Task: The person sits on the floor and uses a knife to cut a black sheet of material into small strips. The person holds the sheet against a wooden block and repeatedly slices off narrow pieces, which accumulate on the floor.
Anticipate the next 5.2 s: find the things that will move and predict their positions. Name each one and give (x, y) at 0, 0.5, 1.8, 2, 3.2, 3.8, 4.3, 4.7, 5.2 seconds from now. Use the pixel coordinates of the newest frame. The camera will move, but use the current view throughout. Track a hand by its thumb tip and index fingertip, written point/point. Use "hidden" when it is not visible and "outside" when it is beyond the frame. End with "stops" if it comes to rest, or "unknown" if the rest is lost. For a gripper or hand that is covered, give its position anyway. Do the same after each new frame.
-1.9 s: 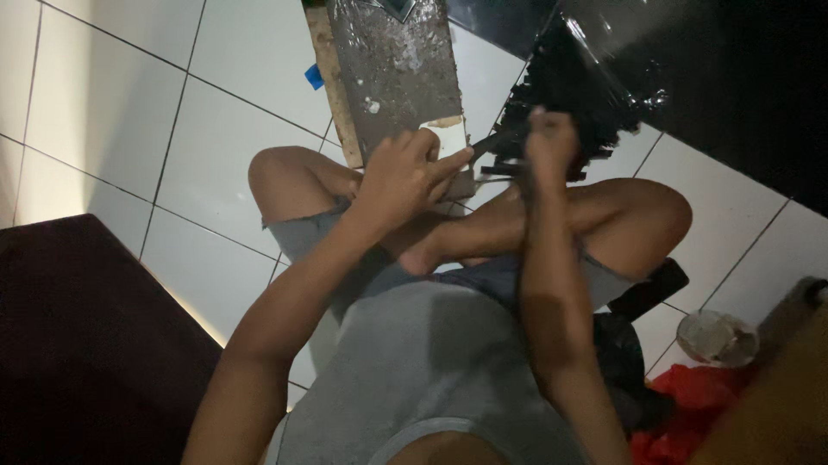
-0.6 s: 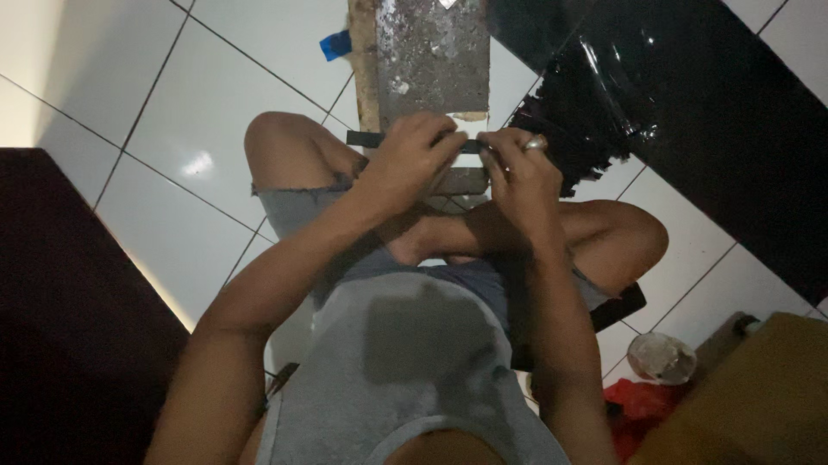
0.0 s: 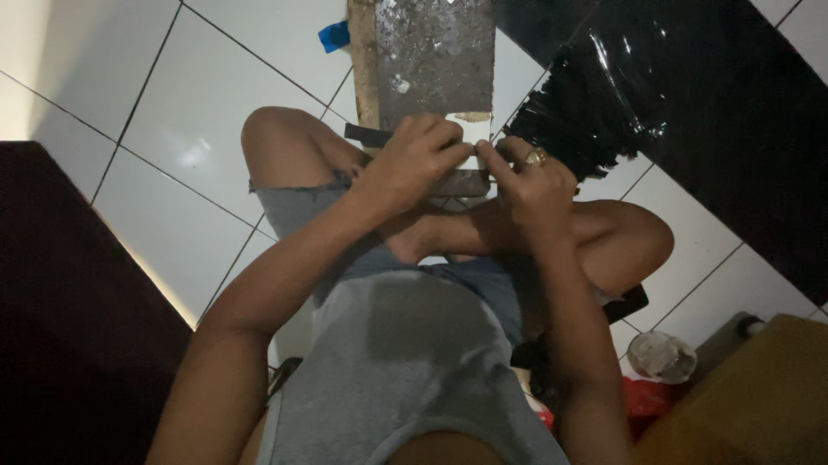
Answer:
black plastic strip: (417, 142) (436, 157) (488, 156) (489, 154) (563, 136) (629, 104) hidden hidden hidden
left hand: (454, 162)/(467, 148) (473, 165)/(481, 148) (462, 168)/(476, 158) (463, 168)/(477, 158) (469, 175)/(485, 158) (379, 185)/(378, 157) (291, 238)/(284, 212) (282, 253)/(275, 227) (256, 250)/(245, 222)
right hand: (502, 163)/(481, 142) (499, 136)/(499, 144) (512, 123)/(511, 142) (513, 118)/(513, 134) (618, 127)/(614, 133) (592, 208)/(609, 190) (362, 226)/(364, 183) (364, 237)/(356, 185) (357, 270)/(348, 204)

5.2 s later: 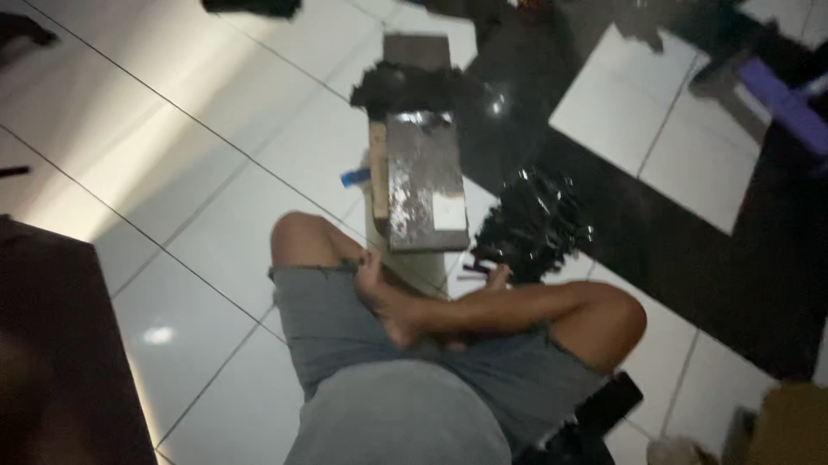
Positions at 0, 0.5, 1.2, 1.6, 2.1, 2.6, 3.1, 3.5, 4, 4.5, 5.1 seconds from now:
black plastic strip: hidden hidden hidden hidden hidden hidden (415, 92) (395, 151) (389, 192) (385, 203) (391, 212)
left hand: (329, 188)/(330, 167) (325, 139)/(325, 114) (288, 61)/(287, 34) (419, 213)/(423, 198) (362, 163)/(364, 154) (356, 194)/(360, 192) (355, 168)/(361, 174) (328, 166)/(333, 164) (411, 200)/(414, 181) (419, 215)/(423, 201) (416, 219)/(427, 202)
right hand: (360, 304)/(355, 261) (353, 329)/(348, 285) (367, 366)/(360, 331) (360, 343)/(361, 307) (550, 262)/(562, 238) (456, 169)/(458, 161) (436, 94)/(437, 76) (436, 156)/(425, 137) (441, 204)/(437, 186) (439, 210)/(435, 195) (455, 211)/(449, 204)

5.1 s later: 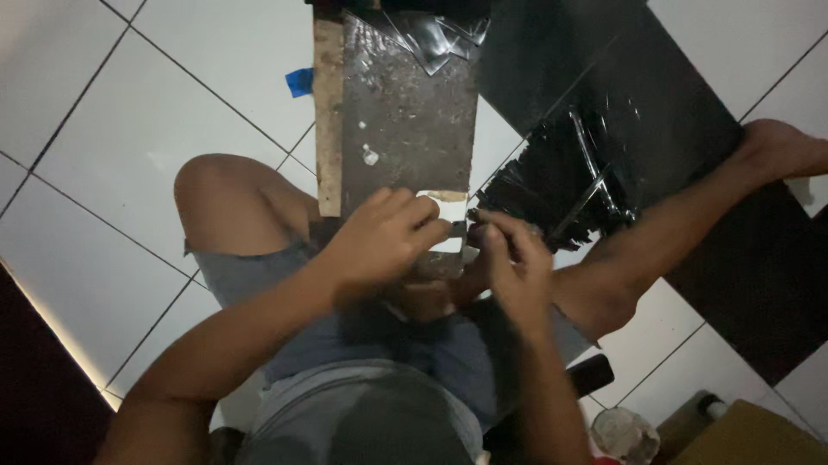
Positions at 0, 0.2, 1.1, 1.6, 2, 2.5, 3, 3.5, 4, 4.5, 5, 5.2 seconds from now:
black plastic strip: (388, 230) (399, 230) (459, 229) (460, 228) (484, 212) (451, 279) (383, 205) (374, 212) (373, 216) (396, 232) (453, 225) (452, 226)
left hand: (425, 250)/(444, 228) (442, 243)/(449, 226) (429, 239)/(452, 225) (433, 240)/(458, 221) (431, 245)/(469, 218) (468, 240)/(479, 224) (391, 237)/(412, 214) (420, 239)/(430, 220) (414, 257)/(433, 227) (443, 240)/(458, 223) (416, 238)/(444, 226) (418, 234)/(446, 225)
right hand: (484, 230)/(475, 216) (467, 216)/(466, 220) (490, 194)/(485, 207) (486, 186)/(484, 198) (522, 185)/(518, 195) (426, 314)/(450, 317) (477, 227)/(481, 207) (454, 236)/(451, 217) (464, 254)/(450, 229) (474, 217)/(470, 223) (484, 208)/(477, 220) (484, 202)/(478, 214)

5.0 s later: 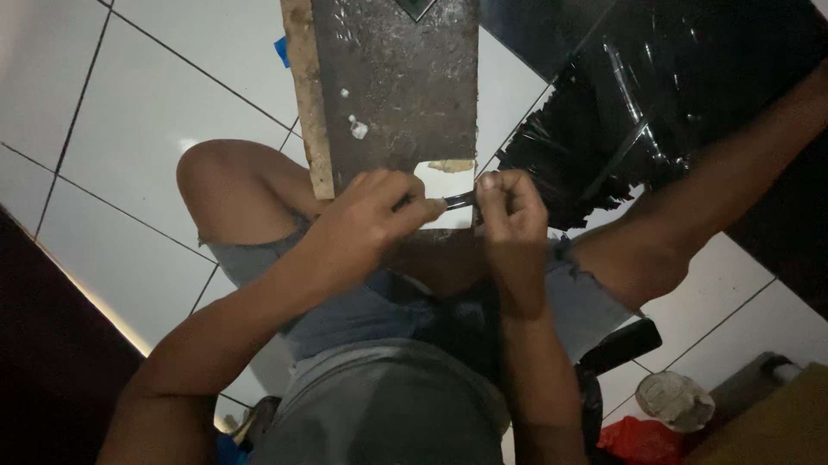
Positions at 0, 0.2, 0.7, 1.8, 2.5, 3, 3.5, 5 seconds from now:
black plastic strip: (450, 203) (450, 203) (458, 199) (470, 191) (537, 176) (650, 185) (597, 175) hidden
left hand: (408, 223)/(437, 206) (411, 217)/(440, 205) (414, 219)/(443, 200) (421, 220)/(455, 198) (449, 231)/(488, 200) (441, 229)/(469, 203) (441, 223)/(466, 199) (376, 223)/(401, 199)
right hand: (486, 179)/(480, 193) (486, 171)/(482, 186) (495, 157)/(490, 173) (498, 137)/(497, 150) (614, 137)/(606, 148) (670, 196)/(671, 193) (571, 193)/(588, 204) (569, 222)/(575, 214)

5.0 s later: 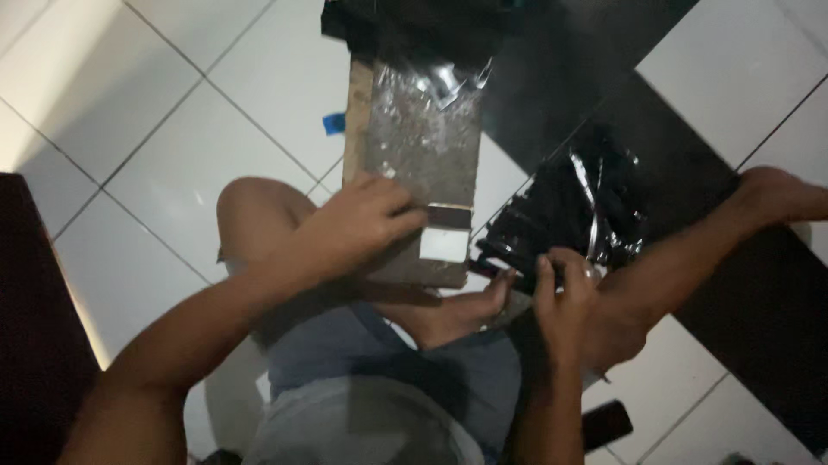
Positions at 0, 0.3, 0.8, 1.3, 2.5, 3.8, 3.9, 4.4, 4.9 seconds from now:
black plastic strip: (420, 214) (391, 224) (388, 229) (391, 227) (451, 246) (506, 232) (522, 234) (432, 280) (386, 226)
left hand: (399, 229)/(422, 211) (424, 239)/(428, 215) (429, 243)/(436, 224) (415, 248)/(436, 236) (417, 253)/(442, 242) (435, 258)/(466, 233) (442, 260)/(465, 231) (437, 251)/(453, 228) (426, 252)/(438, 228)
right hand: (543, 259)/(549, 255) (476, 237)/(479, 219) (456, 241)/(456, 223) (475, 259)/(459, 236) (488, 218)/(483, 231) (556, 212)/(556, 219) (597, 235)/(599, 236) (426, 311)/(429, 301) (456, 245)/(456, 227)

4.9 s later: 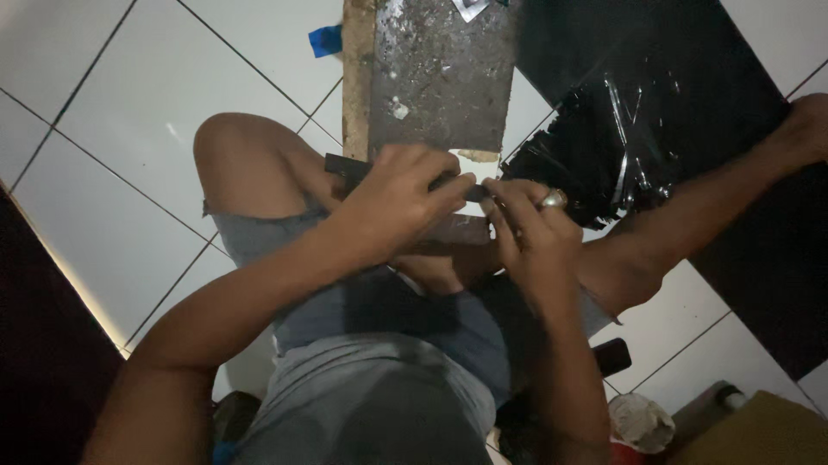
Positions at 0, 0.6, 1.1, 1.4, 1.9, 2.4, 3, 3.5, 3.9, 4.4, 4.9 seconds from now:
black plastic strip: (405, 180) (406, 185) (440, 196) (482, 201) (488, 201) (494, 201) (497, 198) (504, 190) (515, 194) (644, 197) (621, 184)
left hand: (451, 210)/(467, 183) (451, 237)/(471, 196) (459, 219)/(480, 198) (445, 217)/(475, 201) (447, 216)/(482, 196) (459, 211)/(487, 197) (464, 211)/(489, 198) (473, 214)/(502, 201) (467, 227)/(515, 207) (466, 214)/(508, 185) (467, 153)/(489, 128)
right hand: (488, 203)/(490, 182) (501, 230)/(491, 197) (506, 184)/(501, 197) (512, 183)/(506, 195) (512, 175)/(507, 189) (513, 167)/(508, 181) (520, 161)/(513, 174) (521, 159)/(518, 173) (536, 169)/(533, 181) (690, 194)/(687, 197) (608, 232)/(626, 226)

